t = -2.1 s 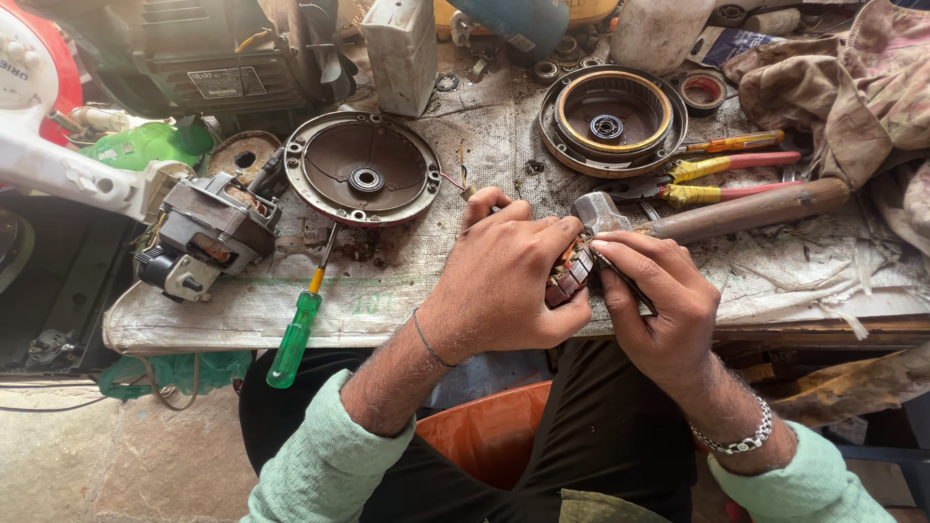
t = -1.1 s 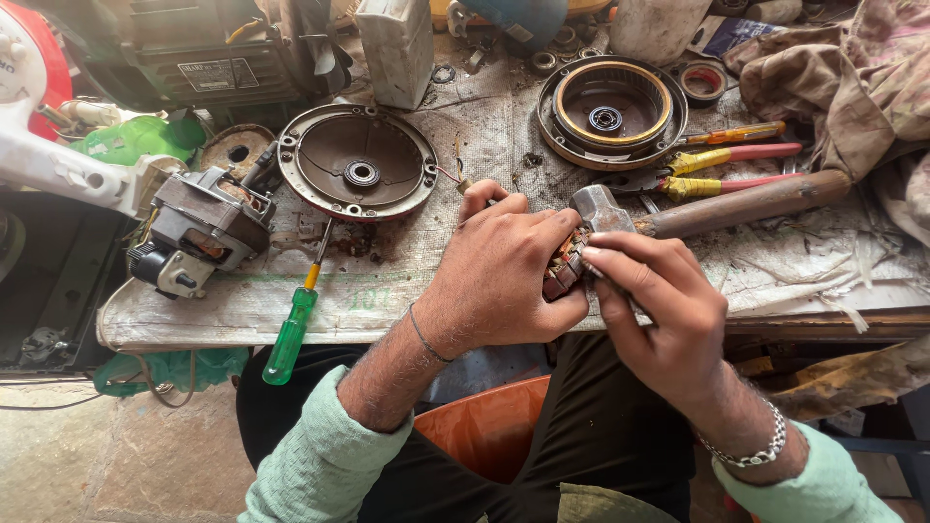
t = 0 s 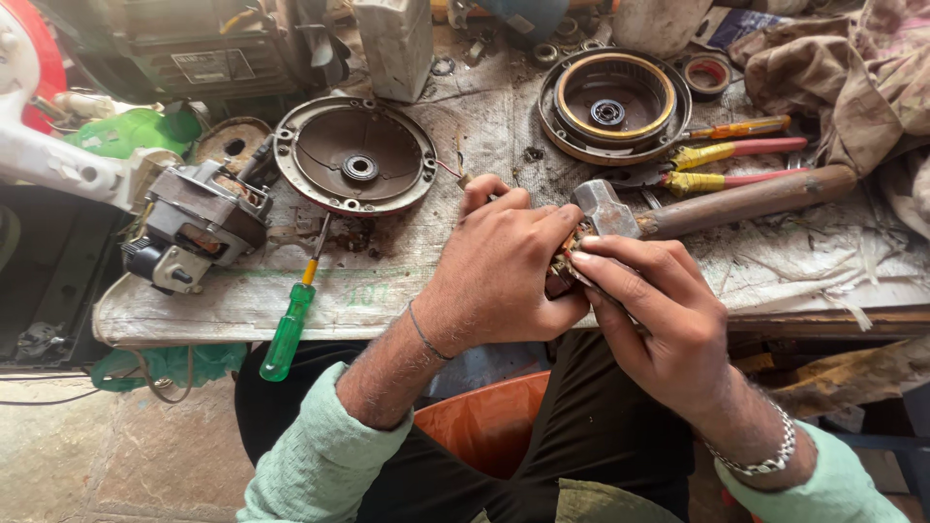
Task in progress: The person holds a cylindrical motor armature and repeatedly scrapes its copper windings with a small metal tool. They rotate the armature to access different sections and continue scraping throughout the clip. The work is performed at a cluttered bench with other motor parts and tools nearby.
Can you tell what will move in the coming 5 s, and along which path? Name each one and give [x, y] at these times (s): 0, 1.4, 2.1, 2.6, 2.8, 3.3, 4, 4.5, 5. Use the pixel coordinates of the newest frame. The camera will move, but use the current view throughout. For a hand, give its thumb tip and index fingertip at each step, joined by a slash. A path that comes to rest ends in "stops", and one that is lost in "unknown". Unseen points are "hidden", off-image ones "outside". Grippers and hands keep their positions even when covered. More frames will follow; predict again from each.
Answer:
brown sandpaper piece: [610, 295] [608, 281] [620, 296] [651, 267] [669, 254] [621, 294] [618, 277] stops
left hand: [574, 293]/[564, 244] [572, 297]/[571, 230] [578, 306]/[580, 216] [556, 292]/[577, 202] [550, 300]/[577, 215] [549, 309]/[575, 211] stops
right hand: [592, 289]/[586, 257] [603, 276]/[586, 246] [602, 277]/[593, 254] [627, 250]/[623, 224] [653, 245]/[649, 217] [607, 275]/[602, 249] [602, 266]/[596, 239] [600, 281]/[585, 255] [592, 301]/[578, 273]

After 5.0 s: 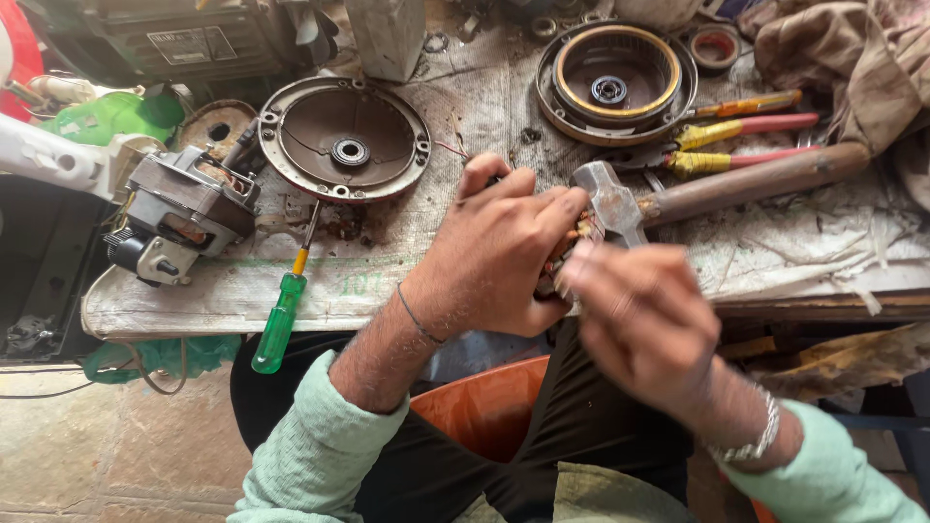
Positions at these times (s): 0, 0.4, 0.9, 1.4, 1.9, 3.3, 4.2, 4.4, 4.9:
right hand: [595, 290]/[580, 262] [608, 262]/[600, 234] [596, 280]/[583, 253] [577, 308]/[571, 276] [606, 269]/[593, 242] [591, 301]/[574, 272] [572, 297]/[561, 275] [617, 256]/[600, 236] [615, 251]/[605, 229]

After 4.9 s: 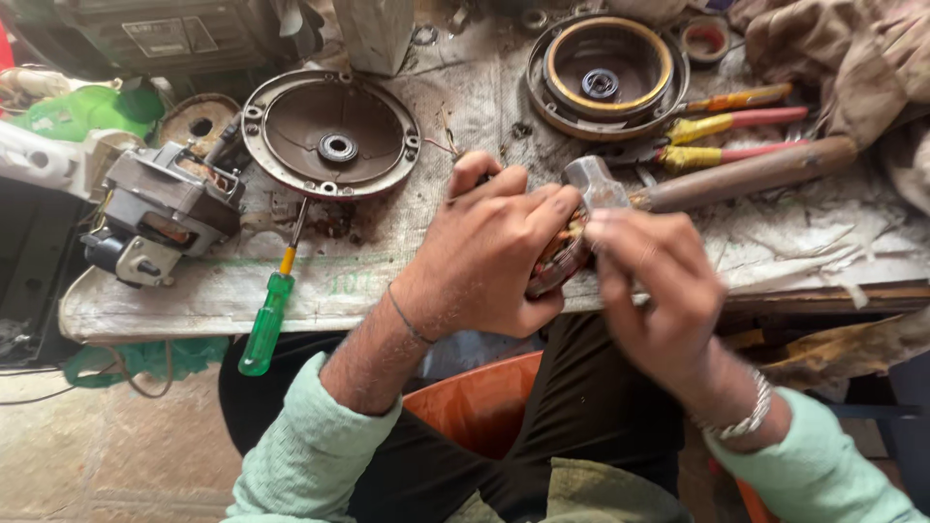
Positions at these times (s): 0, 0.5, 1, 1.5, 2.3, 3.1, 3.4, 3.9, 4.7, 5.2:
brown sandpaper piece: hidden [629, 279] [627, 290] [626, 301] [632, 280] [596, 257] [588, 255] [584, 259] hidden hidden

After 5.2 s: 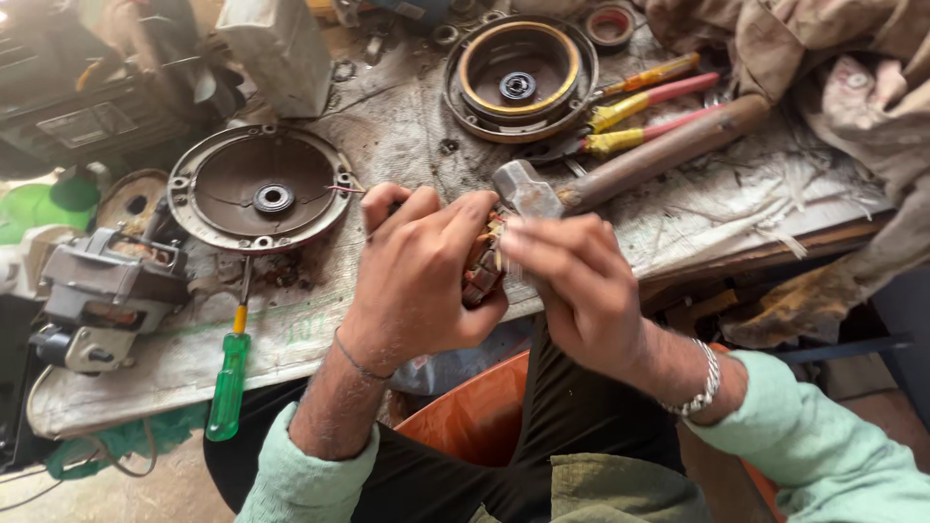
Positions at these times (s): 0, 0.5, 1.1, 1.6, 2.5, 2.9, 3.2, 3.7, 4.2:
copper-wound motor armature: [484, 264] [482, 255] [485, 251] [489, 252] [491, 248] stops
brown sandpaper piece: hidden hidden hidden hidden hidden [510, 301] [512, 291] [519, 282] hidden
right hand: [533, 263]/[508, 243] [536, 258]/[505, 236] [521, 257]/[507, 232] [517, 257]/[511, 231] [525, 259]/[510, 246] [520, 273]/[507, 255] [514, 273]/[506, 254] [525, 269]/[513, 250] [517, 270]/[508, 256]

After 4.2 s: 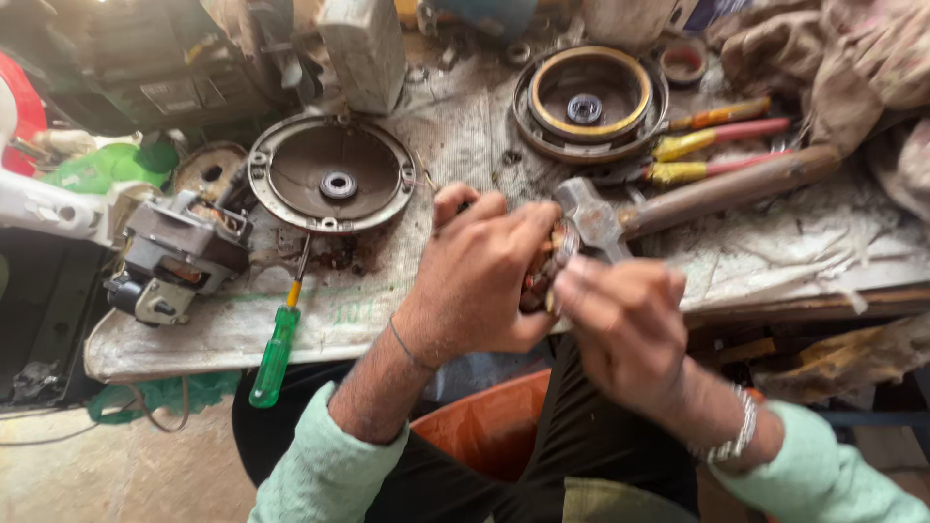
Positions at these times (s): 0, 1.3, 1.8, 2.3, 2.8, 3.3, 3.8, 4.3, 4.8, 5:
brown sandpaper piece: hidden [605, 284] [608, 284] [603, 276] [602, 285] [608, 280] [609, 280] [610, 282] [590, 310] [582, 321]
right hand: [569, 293]/[565, 278] [588, 265]/[575, 245] [591, 266]/[578, 244] [587, 267]/[584, 245] [580, 276]/[582, 255] [582, 269]/[581, 251] [583, 268]/[582, 250] [585, 266]/[583, 249] [586, 275]/[577, 265] [573, 292]/[573, 278]

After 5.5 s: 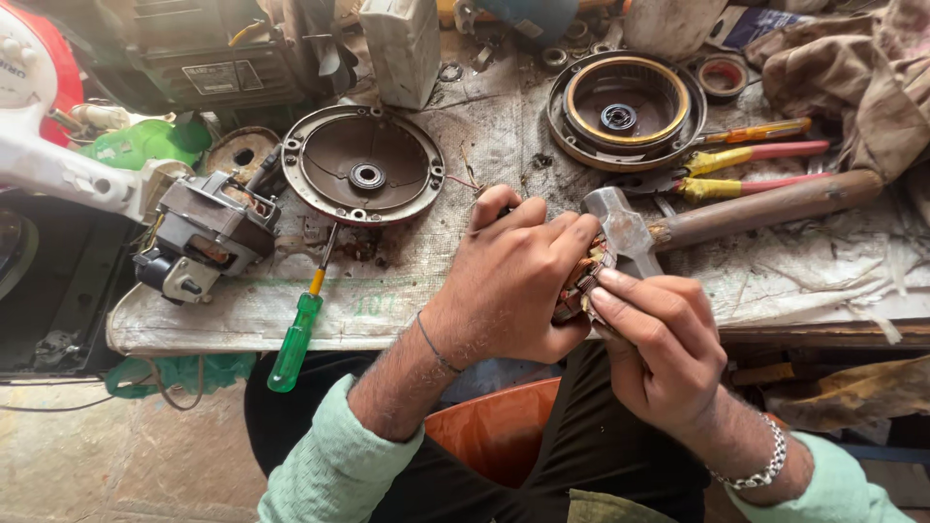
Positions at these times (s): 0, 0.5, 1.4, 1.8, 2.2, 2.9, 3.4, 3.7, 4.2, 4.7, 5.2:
copper-wound motor armature: [583, 278] [582, 279] [580, 279] [582, 279] [580, 277] [583, 287] [585, 284] [582, 282] [579, 276] [576, 271] [554, 254]
brown sandpaper piece: [602, 325] hidden hidden hidden hidden hidden [651, 265] [695, 240] stops
left hand: [577, 322]/[586, 227] [573, 325]/[588, 223] [572, 323]/[587, 224] [572, 322]/[590, 220] [570, 321]/[589, 222] [572, 323]/[599, 221] [563, 320]/[595, 223] [562, 322]/[593, 226] [566, 315]/[594, 221] [562, 309]/[592, 223] [549, 296]/[582, 204]
right hand: [605, 299]/[602, 284] [611, 294]/[607, 284] [621, 276]/[611, 262] [620, 283]/[612, 267] [621, 277]/[610, 259] [643, 272]/[622, 248] [645, 258]/[637, 240] [716, 229]/[695, 220] stops

